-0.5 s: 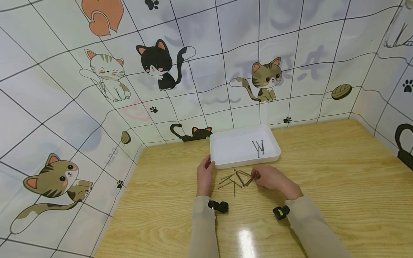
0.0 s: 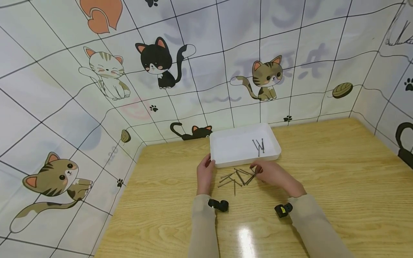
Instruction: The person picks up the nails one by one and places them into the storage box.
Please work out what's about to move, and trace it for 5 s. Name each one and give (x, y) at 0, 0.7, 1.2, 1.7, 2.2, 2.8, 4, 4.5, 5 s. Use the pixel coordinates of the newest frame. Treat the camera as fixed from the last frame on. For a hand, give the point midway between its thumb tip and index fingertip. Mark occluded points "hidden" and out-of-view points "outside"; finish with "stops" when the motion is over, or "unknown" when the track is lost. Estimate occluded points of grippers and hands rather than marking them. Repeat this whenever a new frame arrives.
dark metal nail: (254, 171) (257, 162) (254, 150) (250, 143) (253, 144) (254, 143) (255, 142) hidden hidden
right hand: (256, 171) (259, 162) (256, 152) (252, 142) (255, 143) (257, 147) (259, 149) (257, 142) (256, 143)

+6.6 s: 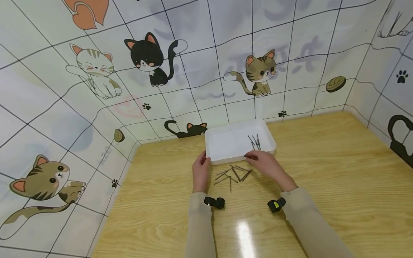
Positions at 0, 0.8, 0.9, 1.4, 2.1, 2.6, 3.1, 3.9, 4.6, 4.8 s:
dark metal nail: (245, 176) (245, 176) (245, 176) (246, 176) (246, 176) (247, 174) (247, 173) (247, 169) (248, 165) (248, 164)
right hand: (249, 159) (245, 175) (246, 176) (248, 180) (249, 181) (249, 177) (249, 176) (249, 170) (250, 165) (250, 164)

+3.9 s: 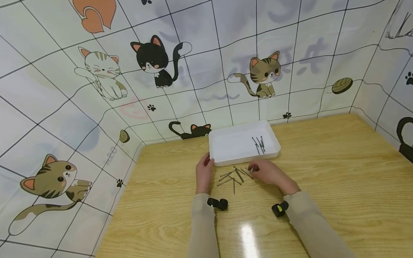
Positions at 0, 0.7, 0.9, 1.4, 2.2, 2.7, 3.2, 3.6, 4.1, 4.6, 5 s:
dark metal nail: (251, 171) (252, 167) (252, 165) (251, 155) (250, 134) (249, 137) (247, 138) (247, 137) (257, 141) stops
right hand: (252, 171) (253, 167) (254, 165) (252, 156) (251, 133) (251, 135) (250, 137) (249, 136) (254, 121) (266, 115) (274, 120)

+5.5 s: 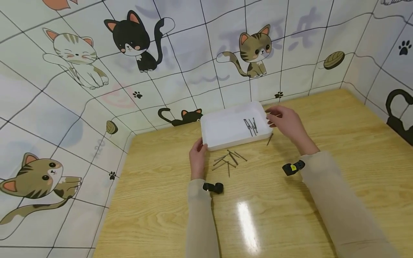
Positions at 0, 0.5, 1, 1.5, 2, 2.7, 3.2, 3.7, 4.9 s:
dark metal nail: (270, 139) (270, 139) (270, 139) (268, 143) (271, 141) (275, 137) (274, 139) (272, 143) (253, 138)
right hand: (269, 113) (271, 122) (270, 130) (270, 139) (269, 143) (278, 138) (276, 140) (277, 145) (253, 135)

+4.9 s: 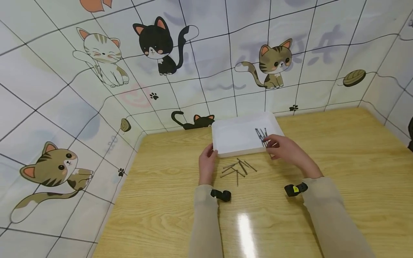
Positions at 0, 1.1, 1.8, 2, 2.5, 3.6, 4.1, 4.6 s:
dark metal nail: (267, 148) (251, 137) (251, 140) stops
right hand: (266, 145) (253, 134) (253, 137) (253, 136) (256, 132) (264, 140) (261, 146) (253, 156)

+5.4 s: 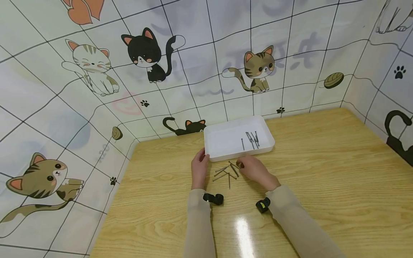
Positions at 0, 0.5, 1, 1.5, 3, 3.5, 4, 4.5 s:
dark metal nail: (240, 167) (240, 169) (242, 169) (242, 170) (242, 140) (239, 135) (236, 137) (236, 140)
right hand: (242, 167) (243, 169) (249, 174) (250, 174) (243, 137) (240, 133) (238, 134) (237, 136)

